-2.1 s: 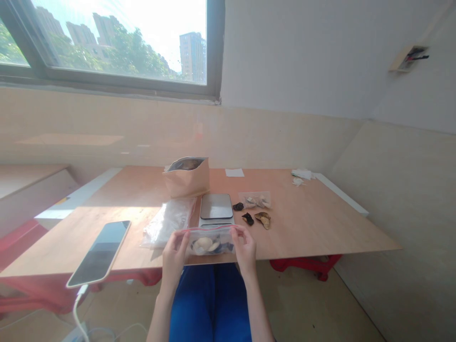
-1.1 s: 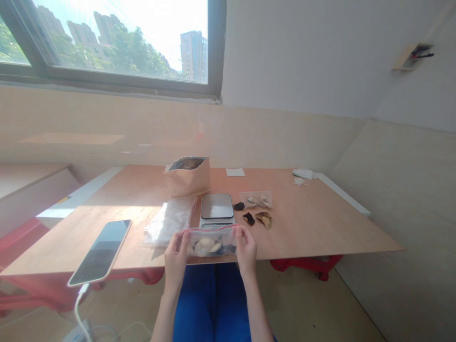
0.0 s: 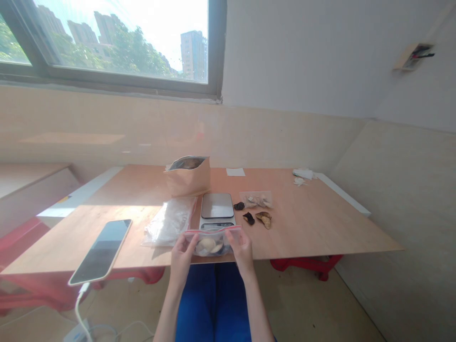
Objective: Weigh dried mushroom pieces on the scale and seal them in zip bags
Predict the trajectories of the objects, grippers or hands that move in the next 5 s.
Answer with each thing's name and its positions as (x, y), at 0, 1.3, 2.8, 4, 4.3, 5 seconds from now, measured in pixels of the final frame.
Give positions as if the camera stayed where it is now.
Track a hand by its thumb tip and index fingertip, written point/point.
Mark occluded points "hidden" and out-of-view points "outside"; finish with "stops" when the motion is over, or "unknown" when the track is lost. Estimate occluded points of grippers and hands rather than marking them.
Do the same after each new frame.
clear zip bag of pale and dark dried slices: (211, 243) (210, 245) (209, 248) (213, 245) (212, 246) (228, 236)
left hand: (197, 234)/(198, 233) (197, 237)/(196, 235) (207, 237)/(207, 238) (210, 236)/(211, 234) (203, 233)/(207, 235) (204, 216)/(220, 225)
right hand: (227, 230)/(226, 230) (222, 232)/(222, 232) (217, 236)/(215, 237) (220, 231)/(214, 235) (229, 228)/(217, 239) (257, 213)/(242, 228)

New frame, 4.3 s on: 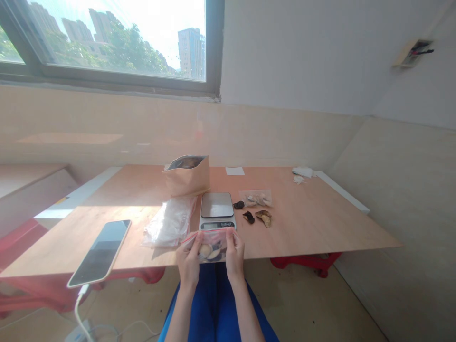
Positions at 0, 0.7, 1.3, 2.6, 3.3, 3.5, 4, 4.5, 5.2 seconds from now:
clear zip bag of pale and dark dried slices: (212, 246) (228, 235) (255, 199) (259, 201) stops
kraft paper pouch with red label: (187, 176) (187, 176) (187, 176) (187, 176) (187, 176) (187, 176) (187, 176) (187, 176) (194, 184)
dark curled dried mushroom piece: (249, 218) (249, 218) (253, 218) (214, 196) stops
small dark dried mushroom piece: (239, 204) (239, 204) (239, 204) (242, 204) (222, 200) (213, 199) (212, 204) stops
tan and brown dried mushroom piece: (264, 218) (264, 218) (264, 218) (260, 214) (236, 194) (224, 204) (223, 199) stops
left hand: (203, 233)/(207, 234) (203, 215)/(220, 224) (252, 222)/(254, 212) (240, 207)/(243, 201) (221, 199)/(220, 199) (209, 197)/(210, 197) (208, 198)/(209, 198) (184, 147)/(182, 140) (193, 168)/(187, 168)
right hand: (229, 228)/(217, 238) (257, 212)/(241, 228) (271, 177)/(269, 187) (264, 217)/(259, 217) (240, 196)/(236, 197) (226, 201)/(222, 203) (227, 189)/(225, 189) (226, 188)/(222, 187) (223, 171)/(215, 173)

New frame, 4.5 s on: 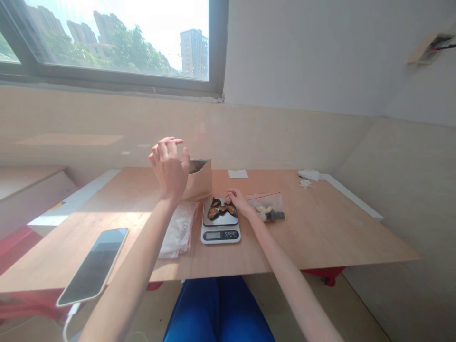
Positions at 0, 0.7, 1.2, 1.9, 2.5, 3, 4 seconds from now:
kraft paper pouch with red label: (194, 181) (196, 190) (199, 212) (197, 201) (196, 198) (195, 197) (192, 197)
left hand: (185, 151)/(183, 143) (195, 174)/(188, 173) (194, 216)/(191, 204) (183, 203)/(187, 195) (177, 207)/(180, 196) (174, 204)/(175, 195) (169, 206)/(171, 197)
right hand: (230, 193)/(225, 192) (228, 178)/(218, 179) (216, 211)/(205, 207) (199, 218)/(190, 213) unknown

